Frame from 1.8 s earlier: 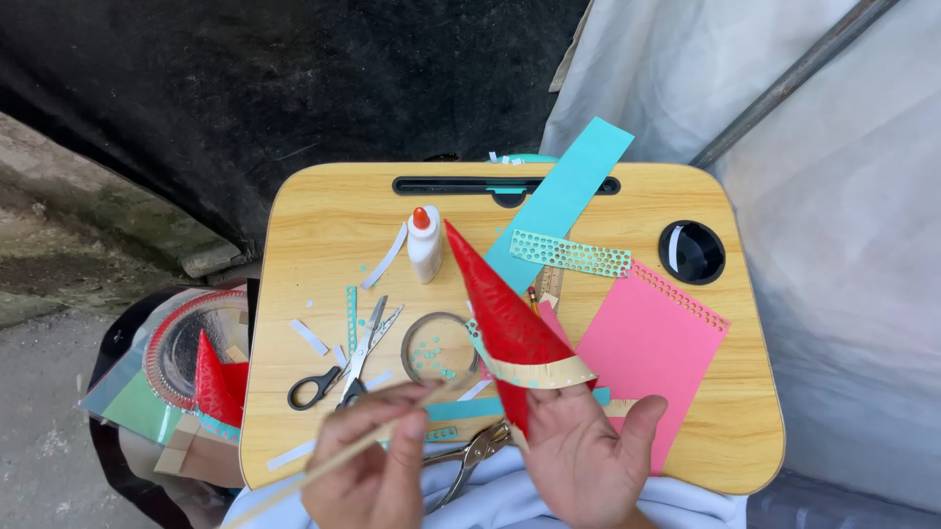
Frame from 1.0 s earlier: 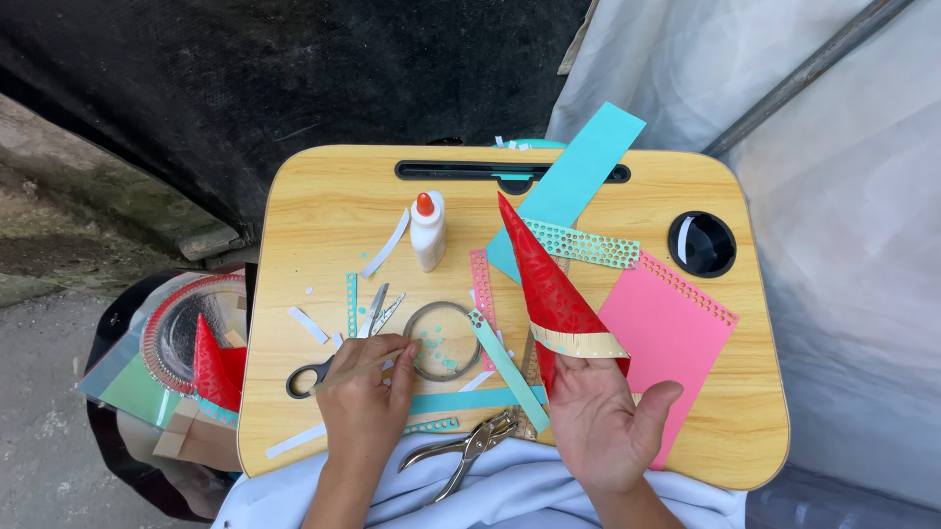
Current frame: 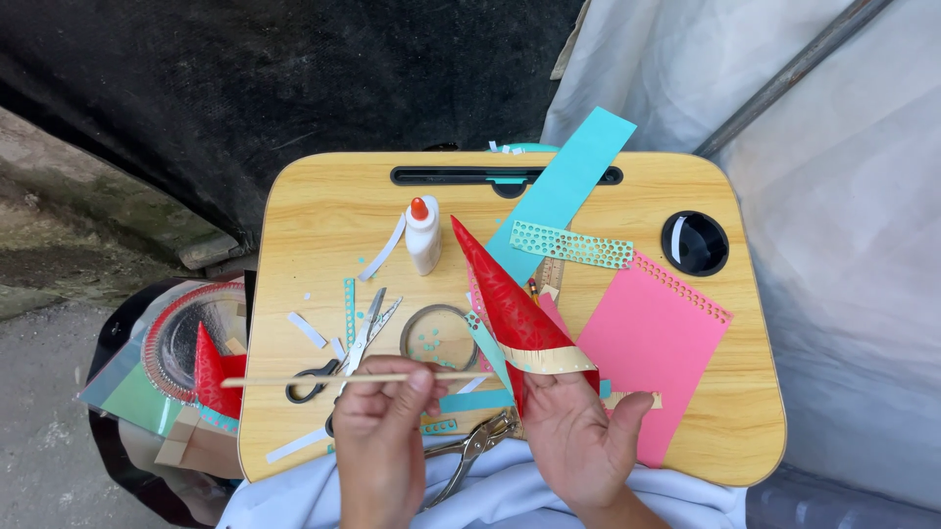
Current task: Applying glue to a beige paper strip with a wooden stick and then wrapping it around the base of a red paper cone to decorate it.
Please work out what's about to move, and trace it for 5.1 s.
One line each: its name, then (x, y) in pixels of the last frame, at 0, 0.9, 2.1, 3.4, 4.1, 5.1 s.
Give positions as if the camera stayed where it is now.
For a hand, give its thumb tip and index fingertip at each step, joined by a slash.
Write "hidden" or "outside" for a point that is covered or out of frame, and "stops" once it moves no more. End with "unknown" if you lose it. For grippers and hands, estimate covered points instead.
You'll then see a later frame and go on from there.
red paper cone with beige trim: (518, 316) (513, 321) (499, 319) (499, 322) (488, 322) hidden
thin wooden stick: (357, 379) (455, 459) (403, 460) (386, 457) (362, 441) (468, 467)
left hand: (423, 376)/(419, 369) (519, 425)/(500, 421) (499, 420)/(484, 410) (496, 420)/(480, 409) (484, 414)/(468, 401) (514, 429)/(501, 428)
right hand: (658, 390)/(520, 303) (658, 425)/(518, 338) (655, 394)/(508, 328) (646, 416)/(507, 340) (646, 402)/(504, 337) unknown

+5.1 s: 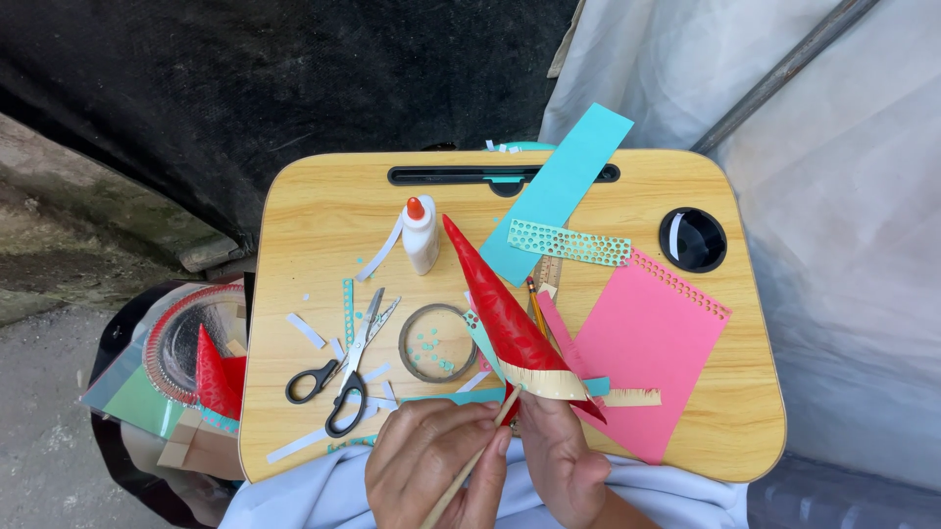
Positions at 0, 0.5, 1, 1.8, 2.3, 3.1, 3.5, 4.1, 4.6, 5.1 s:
red paper cone with beige trim: hidden hidden hidden (484, 323) (554, 306) (569, 290) (563, 292) (536, 302) (498, 319) (498, 318)
thin wooden stick: (465, 472) (460, 469) (459, 473) (351, 434) (314, 426) (360, 374) (371, 375) (356, 360) (364, 404) (355, 428)
left hand: (511, 432)/(498, 432) (507, 433)/(492, 433) (509, 436)/(490, 439) (455, 409)/(439, 399) (424, 391)/(409, 382) (415, 356)/(409, 356) (422, 358)/(414, 358) (391, 355)/(394, 353) (457, 397)/(449, 387) (469, 405)/(456, 398)

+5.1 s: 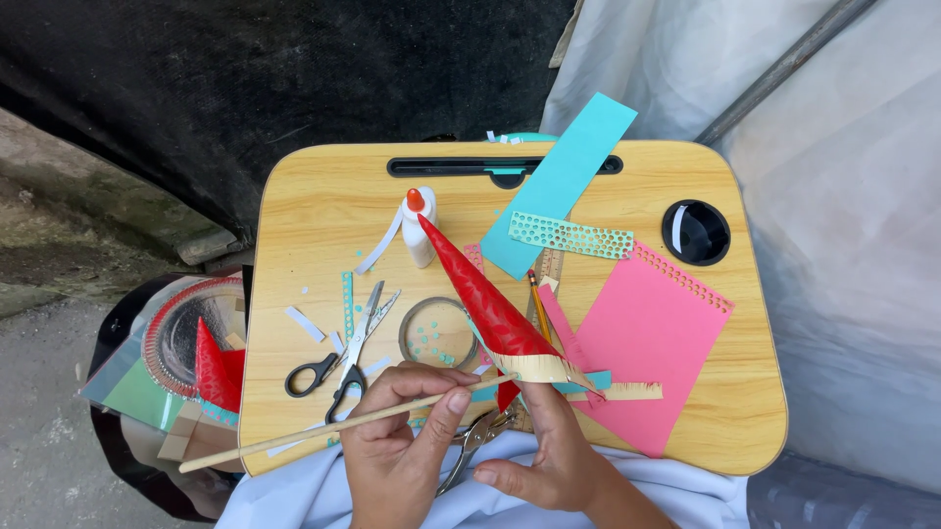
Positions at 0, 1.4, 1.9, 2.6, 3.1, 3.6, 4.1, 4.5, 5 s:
red paper cone with beige trim: (494, 312) (477, 323) (473, 321) (547, 288) (546, 289) (538, 291) (514, 303) (507, 312) (507, 313)
thin wooden stick: (350, 423) (345, 450) (345, 411) (364, 372) (371, 371) (318, 363) (344, 395) (365, 457) (369, 456)
left hand: (465, 399)/(452, 392) (473, 408)/(460, 403) (448, 399)/(435, 389) (422, 348)/(416, 351) (414, 348)/(406, 353) (409, 349)/(405, 353) (441, 381)/(434, 374) (490, 406)/(479, 402) (490, 406)/(480, 402)
right hand: (482, 472)/(493, 344) (493, 488)/(480, 353) (501, 488)/(477, 347) (523, 416)/(541, 313) (520, 413)/(539, 313) (515, 417)/(533, 312) (493, 433)/(506, 332) (484, 429)/(498, 343) (485, 430)/(498, 344)

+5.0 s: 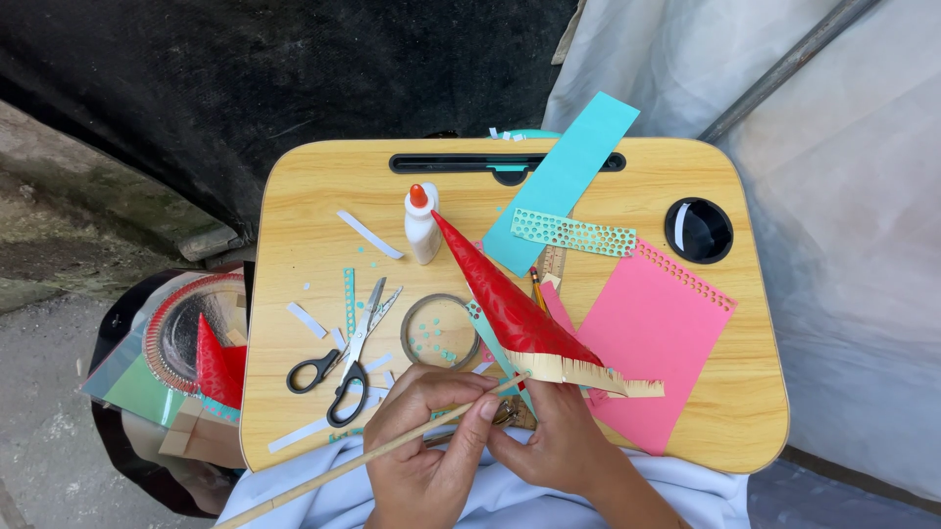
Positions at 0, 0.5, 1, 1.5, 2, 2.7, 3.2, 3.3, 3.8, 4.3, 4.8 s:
red paper cone with beige trim: (510, 312) (506, 318) (493, 315) (494, 316) (492, 317) (496, 312) (468, 325) (458, 337) (466, 352) (461, 374) (449, 375)
thin wooden stick: (370, 454) (415, 465) (380, 456) (394, 457) (396, 458) (475, 469) (308, 417) (307, 422) (315, 422) (302, 414) (303, 412)
left hand: (494, 405)/(483, 401) (502, 416)/(491, 408) (492, 418)/(477, 406) (495, 414)/(478, 406) (497, 413)/(480, 405) (517, 442)/(506, 432) (325, 359)/(342, 331) (327, 351)/(348, 323) (357, 346)/(369, 318) (358, 346)/(358, 326) (358, 344)/(357, 325)
right hand: (486, 429)/(501, 343) (493, 417)/(500, 348) (483, 436)/(492, 366) (483, 433)/(490, 375) (482, 438)/(486, 372) (489, 445)/(501, 397) (526, 463)/(492, 340) (532, 457)/(484, 344) (498, 459)/(488, 367) (469, 476)/(460, 400) (555, 361)/(486, 352)

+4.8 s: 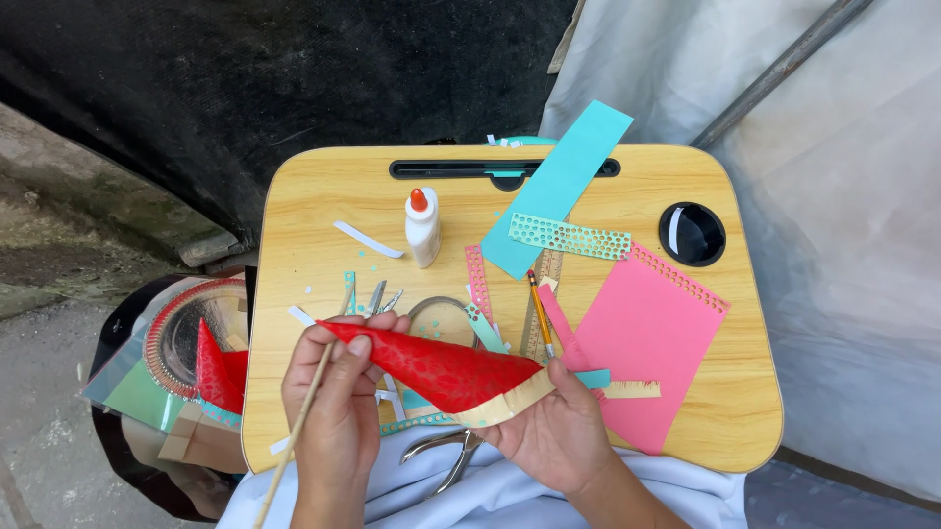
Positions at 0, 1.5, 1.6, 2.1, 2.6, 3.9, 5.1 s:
red paper cone with beige trim: (448, 373) (532, 299) (533, 299) (529, 299) (500, 313) (515, 318) (520, 311)
thin wooden stick: (304, 410) (382, 363) (382, 363) (345, 345) (348, 412) (367, 460) (278, 443)
left hand: (358, 342)/(357, 324) (423, 344)/(421, 336) (424, 343)/(422, 337) (423, 345)/(421, 337) (480, 399)/(471, 382) (508, 416)/(493, 394) (477, 413)/(468, 398)
right hand: (552, 358)/(484, 351) (647, 327)/(573, 297) (647, 328)/(573, 298) (645, 330)/(570, 294) (625, 342)/(547, 306) (648, 381)/(558, 321) (629, 370)/(547, 303)

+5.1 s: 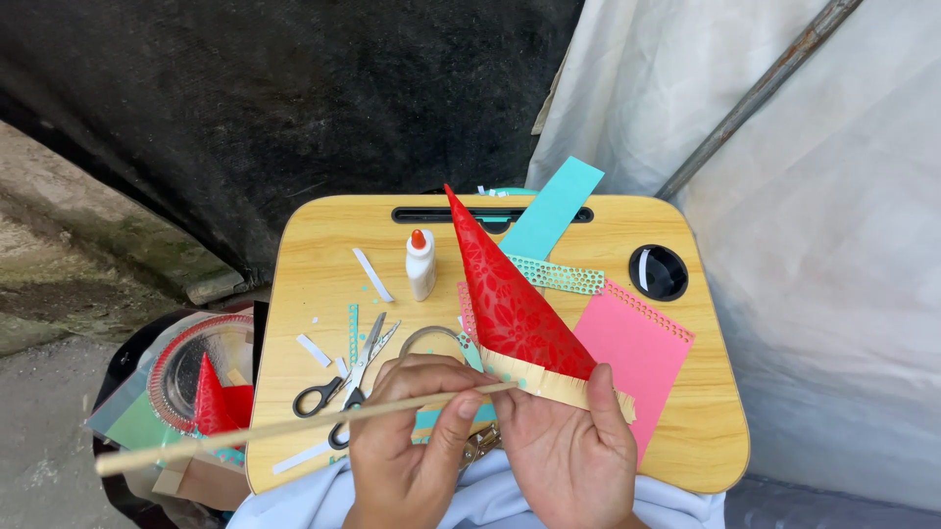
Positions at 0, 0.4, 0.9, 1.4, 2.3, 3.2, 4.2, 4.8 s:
red paper cone with beige trim: (515, 316) (533, 304) (542, 310) (536, 312) (517, 320) (517, 324) (506, 327) (490, 325)
thin wooden stick: (316, 422) (289, 402) (385, 361) (340, 351) (372, 411) (411, 466) (362, 455) (302, 445)
left hand: (479, 400)/(472, 387) (445, 382)/(436, 366) (422, 374)/(408, 397) (410, 362)/(407, 358) (495, 399)/(492, 386) (518, 409)/(504, 398) (505, 416)/(491, 399) (457, 416)/(443, 405)
right hand: (602, 362)/(536, 309) (620, 355)/(566, 308) (642, 355)/(587, 315) (631, 350)/(575, 311) (613, 367)/(543, 326) (614, 376)/(535, 326) (615, 374)/(530, 330) (609, 351)/(524, 314)

